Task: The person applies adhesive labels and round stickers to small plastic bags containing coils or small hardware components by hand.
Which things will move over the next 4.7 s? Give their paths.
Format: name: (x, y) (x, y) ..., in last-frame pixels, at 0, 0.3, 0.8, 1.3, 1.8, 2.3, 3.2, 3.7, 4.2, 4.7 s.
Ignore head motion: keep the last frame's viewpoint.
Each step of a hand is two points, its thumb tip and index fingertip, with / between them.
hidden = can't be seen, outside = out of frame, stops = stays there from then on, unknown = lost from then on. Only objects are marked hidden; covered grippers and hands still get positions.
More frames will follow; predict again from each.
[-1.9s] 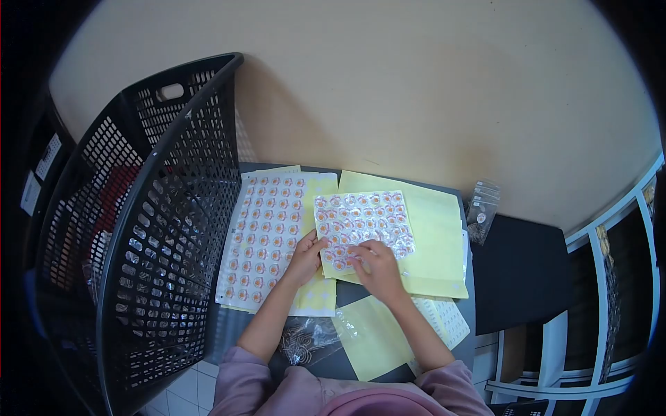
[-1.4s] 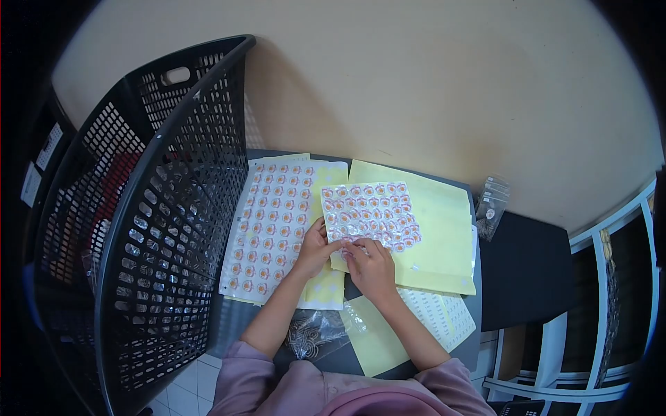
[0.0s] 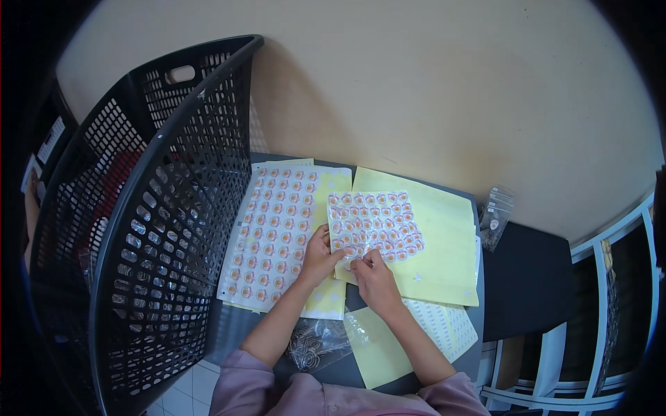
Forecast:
clear zip bag of striped coils: (325, 341) (325, 341) (325, 341) (325, 341) (325, 341) (325, 341) (374, 301) (375, 273) stops
round logo sticker: hidden hidden hidden hidden hidden (360, 264) (416, 293) (391, 286) (386, 287) (383, 285)
left hand: (348, 252)/(340, 226) (347, 252)/(340, 226) (348, 252)/(340, 227) (349, 252)/(340, 227) (347, 252)/(339, 226) (347, 252)/(339, 227) (358, 315)/(388, 295) (376, 301)/(374, 284) (375, 303)/(372, 283) (376, 305)/(379, 280)
right hand: (357, 271)/(355, 268) (358, 273)/(356, 269) (361, 276)/(358, 273) (363, 278)/(359, 275) (366, 279)/(362, 276) (368, 275)/(365, 271) (425, 277)/(442, 239) (403, 284)/(407, 278) (395, 285)/(400, 274) (394, 284)/(396, 272)

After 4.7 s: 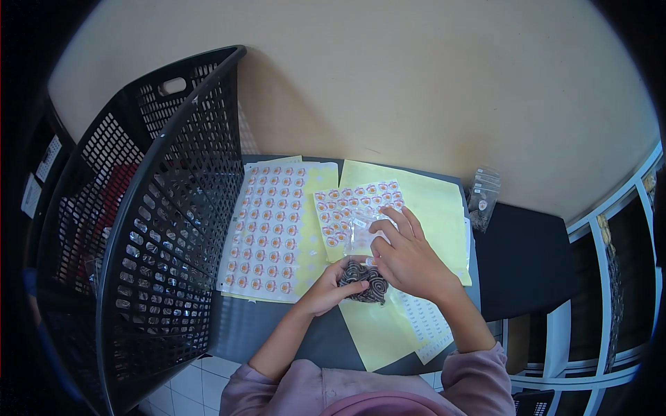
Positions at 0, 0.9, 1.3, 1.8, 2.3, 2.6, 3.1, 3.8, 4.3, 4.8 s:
clear zip bag of striped coils: (366, 259) (370, 258) (369, 259) (375, 263) (389, 271) (494, 259) (498, 221) (489, 212) stops
round logo sticker: (369, 261) (371, 261) (372, 262) (379, 266) (391, 281) (488, 269) (498, 224) (488, 218) stops
round logo sticker: hidden hidden hidden hidden hidden hidden (472, 242) (470, 242) (470, 265) (476, 249)
large yellow backing sheet: (428, 218) (428, 218) (428, 218) (428, 218) (428, 218) (428, 218) (428, 218) (436, 231) (435, 220) (433, 217)
left hand: (367, 283)/(368, 260) (367, 287)/(369, 258) (366, 289)/(366, 256) (370, 293)/(369, 256) (384, 300)/(385, 260) (400, 311)/(399, 269) (437, 347)/(439, 327) (460, 288)/(469, 270) (463, 251)/(462, 246) (456, 257)/(460, 242)
right hand: (381, 260)/(381, 248) (373, 288)/(372, 261) (370, 282)/(374, 251) (371, 288)/(378, 254) (389, 307)/(403, 274) (472, 285)/(483, 272) (494, 238)/(499, 231) (476, 246)/(477, 245) (478, 262)/(476, 261) (483, 249)/(477, 252)

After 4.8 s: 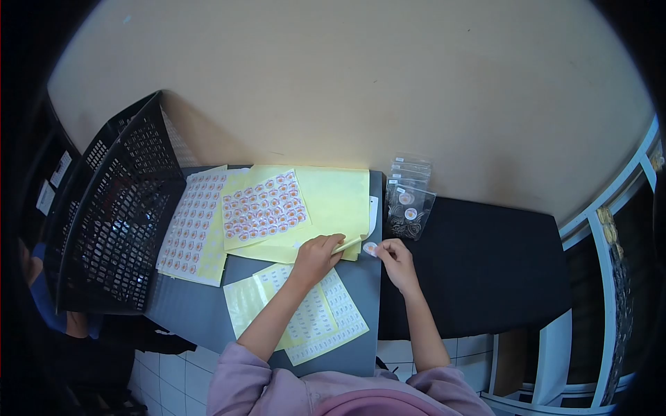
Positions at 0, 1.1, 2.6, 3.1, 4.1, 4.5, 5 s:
clear zip bag of striped coils: hidden hidden hidden hidden (42, 213) (145, 297) (174, 267)
left hand: (341, 255)/(342, 239) (229, 321)/(219, 305) (127, 389)/(124, 387) (125, 369)/(121, 364) (114, 360)/(124, 346) (157, 318)/(149, 266) (182, 303)/(175, 265)
right hand: (377, 248)/(373, 252) (396, 271)/(394, 269) (128, 238)/(124, 245) (139, 249)/(141, 251) unknown

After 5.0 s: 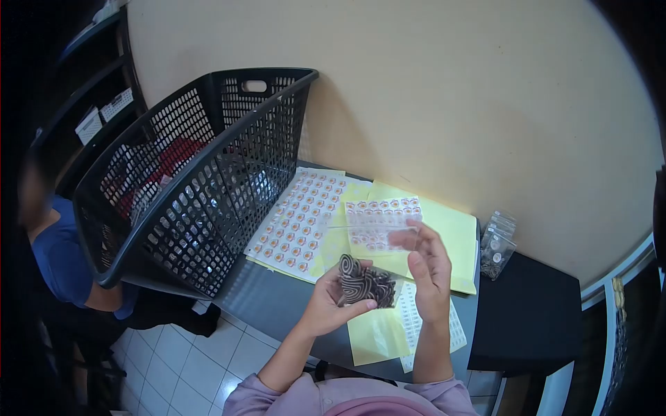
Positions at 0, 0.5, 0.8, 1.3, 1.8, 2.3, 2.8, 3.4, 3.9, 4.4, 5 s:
clear zip bag of striped coils: (368, 265) (356, 281) (361, 285) (354, 283) (352, 283) (350, 276) (347, 276) (338, 283) (342, 283) (341, 318) (341, 318)
left hand: (372, 304)/(368, 264) (360, 284)/(353, 258) (362, 271)/(351, 247) (358, 268)/(340, 232) (355, 273)/(329, 232) (332, 259)/(299, 222) (311, 259)/(274, 220) (311, 271)/(276, 234) (302, 259)/(283, 230) (370, 299)/(367, 282) (376, 299)/(369, 286)
right hand: (407, 252)/(408, 227) (379, 251)/(377, 243) (377, 254)/(375, 250) (365, 266)/(367, 260) (360, 271)/(364, 265) (368, 257)/(365, 253) (371, 258)/(369, 252) (360, 266)/(367, 230) (379, 277)/(386, 244) (386, 303)/(398, 288) (384, 302)/(399, 286)

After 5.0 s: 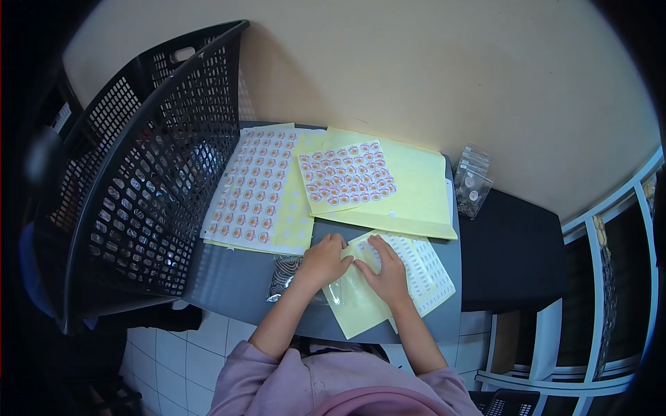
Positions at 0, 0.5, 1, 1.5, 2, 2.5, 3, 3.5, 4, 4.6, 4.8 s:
clear zip bag of striped coils: (317, 284) (317, 284) (317, 284) (332, 277) (327, 249) (306, 225) (304, 217) (307, 211) (318, 220) (307, 243) (315, 236)
left hand: (350, 260)/(340, 246) (354, 262)/(346, 244) (357, 264)/(349, 224) (345, 249)/(317, 208) (302, 241)/(273, 198) (279, 236)/(275, 215) (282, 240)/(267, 214) (290, 231)/(278, 208) (284, 237)/(281, 212) (255, 233)/(271, 224) (266, 224)/(278, 218)
right hand: (359, 261)/(372, 241) (357, 265)/(367, 245) (363, 259)/(366, 254) (371, 257)/(373, 254) (351, 277)/(342, 232) (315, 232)/(314, 221) (287, 248)/(284, 251) (285, 239)/(282, 231) (280, 227)/(307, 191) (302, 212)/(350, 147) (324, 226)/(356, 158)

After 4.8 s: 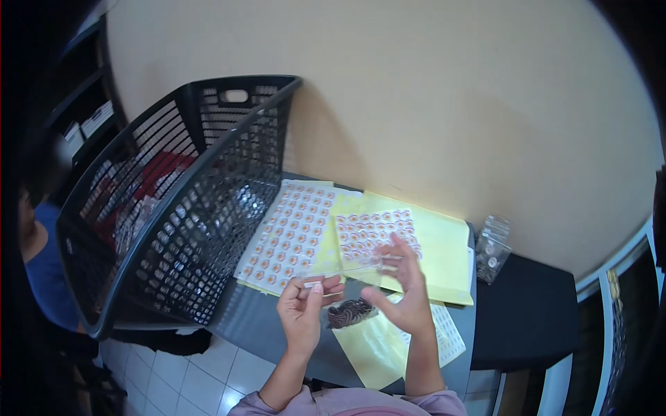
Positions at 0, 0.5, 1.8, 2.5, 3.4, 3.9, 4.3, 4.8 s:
clear zip bag of striped coils: (349, 295) (510, 290) (490, 263) (416, 297) (323, 239) (350, 226) stops
small white rectangular label: (312, 284) hidden (483, 252) hidden hidden hidden hidden hidden
left hand: (312, 284)/(322, 279) (396, 317)/(398, 298) (318, 348)/(312, 342) (354, 332)/(344, 308) (308, 255)/(330, 249) (341, 235)/(356, 236) stops
right hand: (362, 292)/(395, 237) (486, 313)/(496, 298) (487, 283)/(494, 277) (430, 318)/(433, 312) (367, 267)/(366, 260) (363, 263)/(366, 260) (368, 268)/(365, 262) (367, 271)/(366, 267)

